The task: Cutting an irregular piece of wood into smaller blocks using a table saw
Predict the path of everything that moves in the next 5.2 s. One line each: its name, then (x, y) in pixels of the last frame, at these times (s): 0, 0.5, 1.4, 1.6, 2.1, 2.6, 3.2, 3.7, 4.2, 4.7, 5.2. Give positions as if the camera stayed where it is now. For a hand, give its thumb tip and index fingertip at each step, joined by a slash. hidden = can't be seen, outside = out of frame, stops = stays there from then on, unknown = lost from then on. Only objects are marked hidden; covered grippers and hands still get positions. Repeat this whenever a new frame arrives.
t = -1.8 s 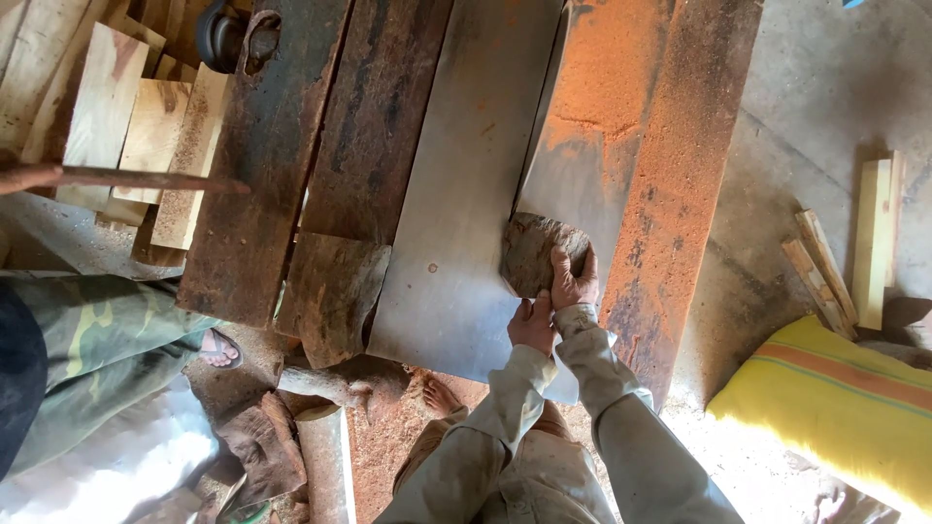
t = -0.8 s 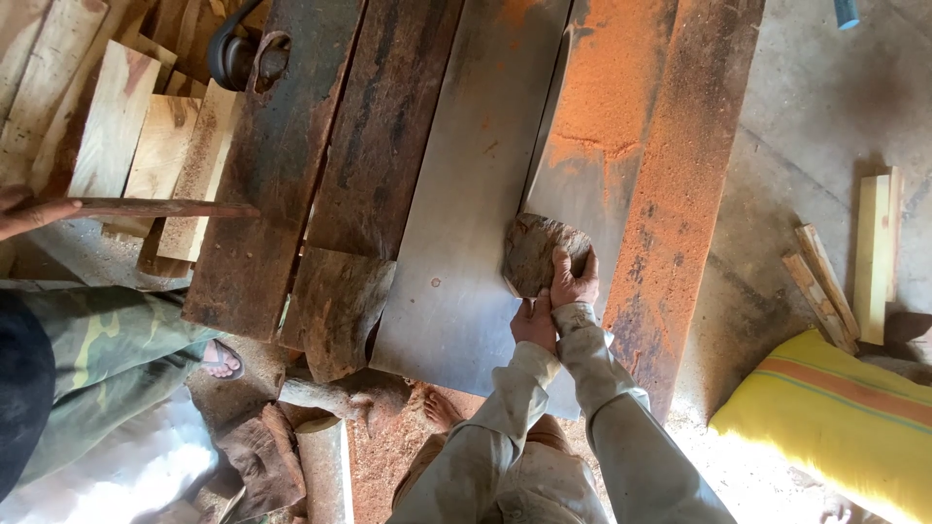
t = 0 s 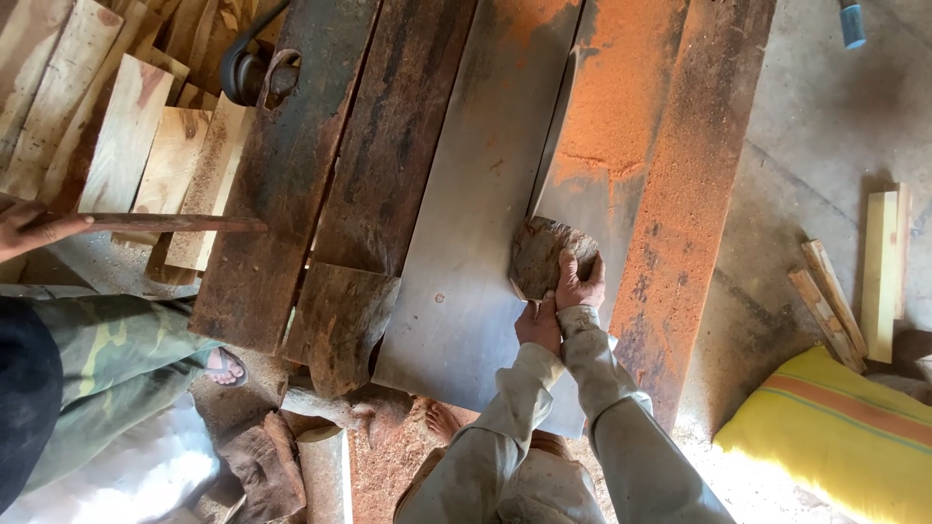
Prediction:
small bark-covered wood block: (550, 258) (553, 246) (561, 222) (562, 213) (569, 201) (572, 210) (541, 341) (538, 319) (547, 287) (543, 260) (544, 252)
left hand: (555, 283)/(535, 292) (560, 271)/(542, 281) (567, 243)/(547, 259) (572, 232)/(549, 248) (586, 229)/(577, 240) (582, 246)/(569, 260) (519, 392)/(519, 390) (535, 362)/(527, 353) (555, 316)/(565, 323) (554, 288)/(556, 295) (554, 274)/(558, 283)
right hand: (566, 250)/(596, 249) (568, 239)/(597, 239) (573, 215)/(603, 217) (575, 204)/(603, 207) (585, 194)/(616, 193) (587, 215)/(596, 176) (541, 378)/(591, 324) (536, 366)/(574, 294) (560, 335)/(576, 255) (555, 300)/(573, 226) (560, 289)/(575, 216)

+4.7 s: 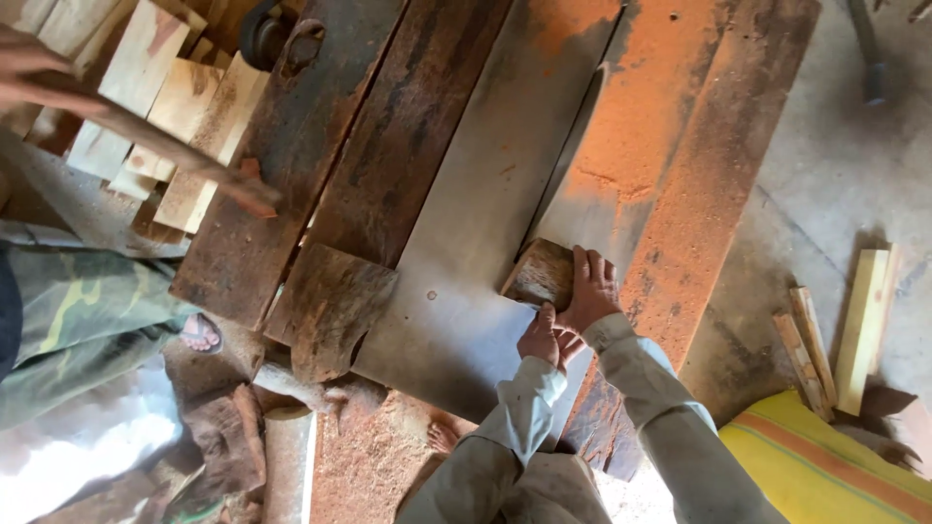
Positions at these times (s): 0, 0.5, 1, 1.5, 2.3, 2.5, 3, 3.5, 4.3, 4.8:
small bark-covered wood block: (542, 275) (544, 267) (545, 261) (546, 256) (548, 245) (550, 242) (553, 236) (557, 229) (570, 206) (555, 317)
left hand: (549, 305)/(549, 311) (551, 291)/(553, 299) (550, 287)/(551, 294) (551, 282)/(552, 289) (554, 269)/(554, 278) (555, 267)/(556, 275) (557, 261)/(557, 271) (558, 252)/(562, 262) (569, 223)/(571, 238) (564, 351)/(520, 330)
right hand: (548, 316)/(577, 246) (554, 306)/(580, 236) (555, 300)/(582, 231) (568, 293)/(585, 224) (562, 283)/(589, 214) (562, 279)/(590, 211) (565, 273)/(594, 205) (569, 265)/(598, 198) (568, 241)/(602, 181) (567, 369)/(598, 297)

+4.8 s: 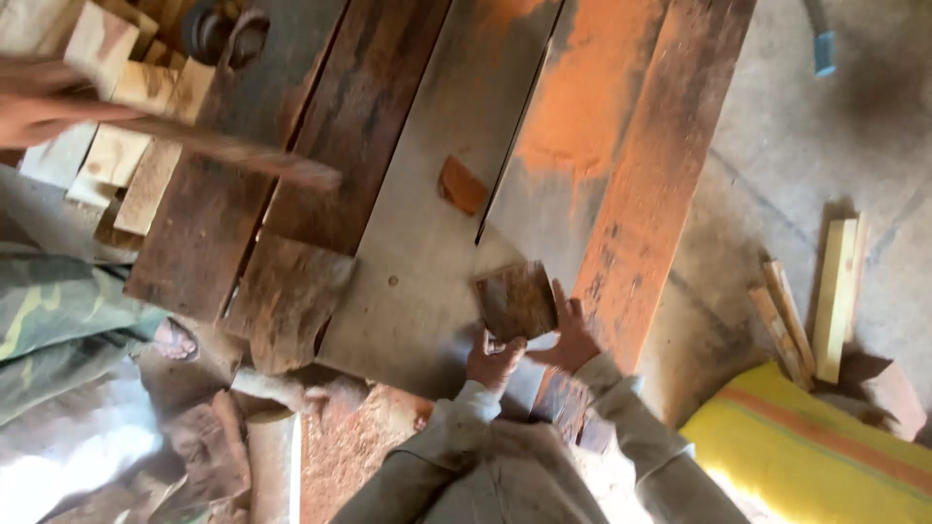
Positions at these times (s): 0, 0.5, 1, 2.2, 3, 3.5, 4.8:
small bark-covered wood block: (517, 301) (513, 288) (513, 266) (513, 249) (514, 245) (518, 240) (524, 331)
left hand: (527, 334)/(486, 318) (524, 326)/(501, 319) (519, 301)/(493, 294) (523, 279)/(505, 282) (520, 278)/(511, 279) (523, 269)/(516, 270) (515, 364)/(494, 346)
right hand: (530, 352)/(556, 278) (509, 294)/(546, 265) (515, 268)/(550, 244) (511, 248)/(549, 231) (513, 247)/(552, 236) (515, 236)/(555, 228) (518, 360)/(572, 309)

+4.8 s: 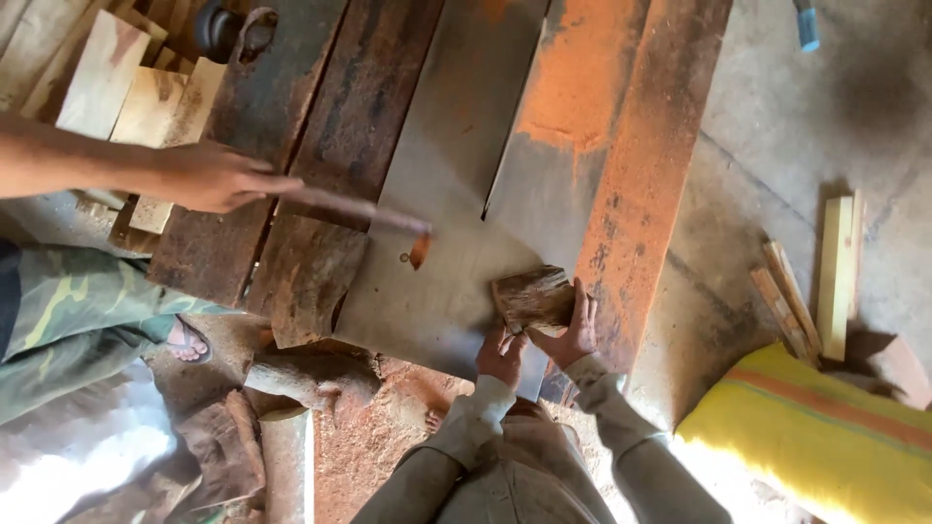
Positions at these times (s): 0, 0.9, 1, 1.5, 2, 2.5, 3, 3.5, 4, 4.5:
small bark-covered wood block: (533, 300) (514, 236) (517, 231) (522, 221) (523, 217) (523, 210) (525, 203) (528, 195) (532, 177) (542, 209)
left hand: (526, 333)/(504, 319) (512, 282)/(495, 275) (514, 278)/(498, 272) (519, 269)/(503, 264) (522, 263)/(505, 259) (521, 256)/(511, 254) (522, 250)/(513, 247) (522, 241)/(511, 236) (512, 230)/(506, 223) (542, 368)/(540, 354)
right hand: (529, 326)/(579, 274) (492, 267)/(559, 201) (493, 264)/(560, 198) (498, 253)/(560, 188) (498, 246)/(562, 181) (497, 238)/(561, 175) (501, 230)/(563, 168) (500, 222)/(564, 159) (506, 203)/(570, 148) (522, 253)/(586, 188)

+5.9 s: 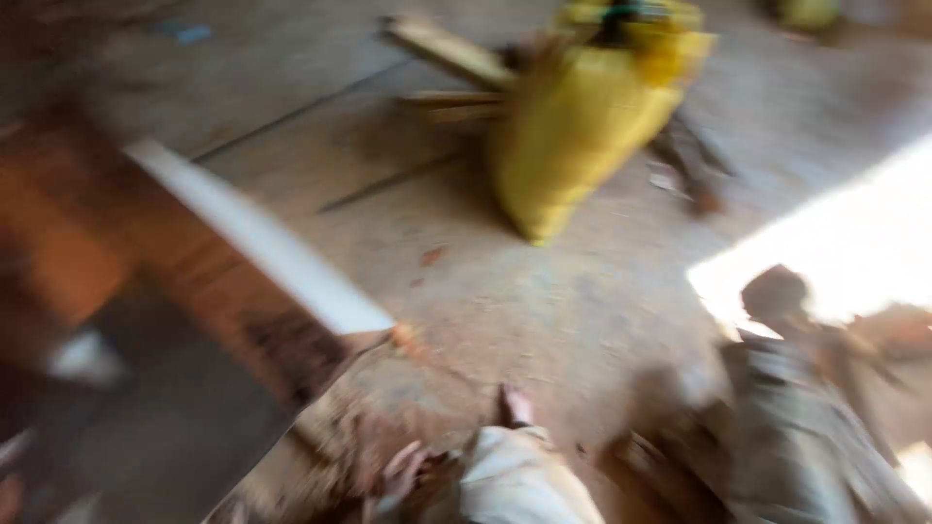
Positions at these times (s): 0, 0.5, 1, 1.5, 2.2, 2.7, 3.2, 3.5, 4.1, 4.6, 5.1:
large curved log piece with bark: outside outside outside outside (167, 487) (209, 482) (152, 483) (160, 471) (189, 454) (184, 454) (195, 435)
left hand: (423, 448)/(419, 438) outside outside outside outside/(228, 489) (214, 523)/(218, 496) (234, 501)/outside (240, 504)/(186, 504) (254, 494)/(239, 476) (156, 450)/(148, 440) (224, 492)/(212, 488)
right hand: (632, 331)/(631, 340) (413, 373)/(419, 357) (333, 443)/(338, 427) (240, 488)/(253, 457) (250, 480)/(277, 454) (264, 473)/(295, 455) (268, 472)/(278, 448) (237, 468)/(257, 420) (206, 474)/(240, 407) (224, 504)/(256, 435) (239, 406)/(246, 371)

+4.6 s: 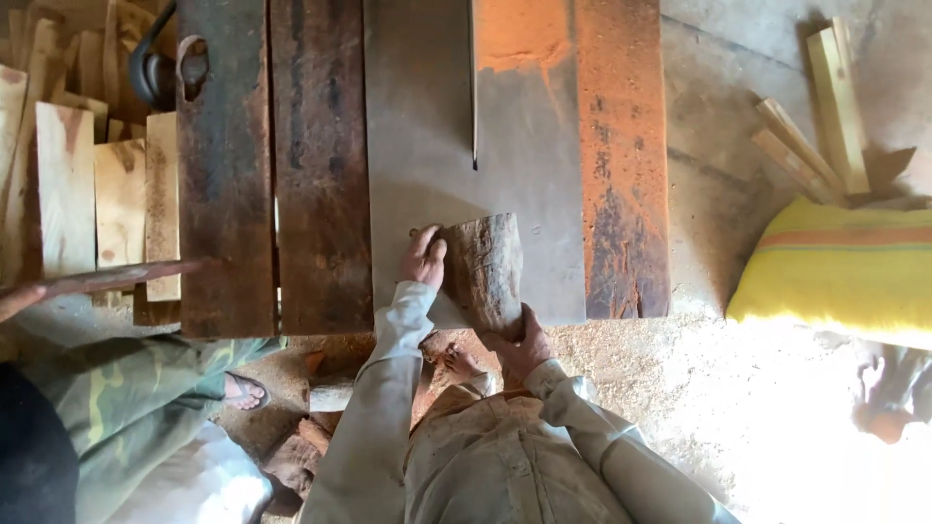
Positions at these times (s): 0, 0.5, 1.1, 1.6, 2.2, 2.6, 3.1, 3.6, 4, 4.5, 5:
large curved log piece with bark: (484, 272) (497, 264) (478, 269) (479, 267) (479, 267) (480, 267) (480, 267) (479, 264) (508, 302) (502, 332) (509, 338)
left hand: (442, 238)/(437, 221) (456, 316)/(439, 299) (441, 314)/(419, 296) (438, 299)/(416, 289) (445, 305)/(435, 290) (445, 305)/(437, 294) (436, 302)/(422, 290) (440, 298)/(416, 287) (458, 342)/(443, 312) (481, 388)/(453, 357) (482, 350)/(450, 324)
right hand: (479, 337)/(517, 299) (548, 275)/(565, 249) (528, 294)/(547, 263) (529, 292)/(545, 262) (529, 293)/(547, 264) (530, 291)/(547, 264) (530, 292)/(548, 264) (527, 279)/(540, 249) (594, 267)/(568, 265) (565, 276)/(540, 281) (564, 326)/(552, 311)

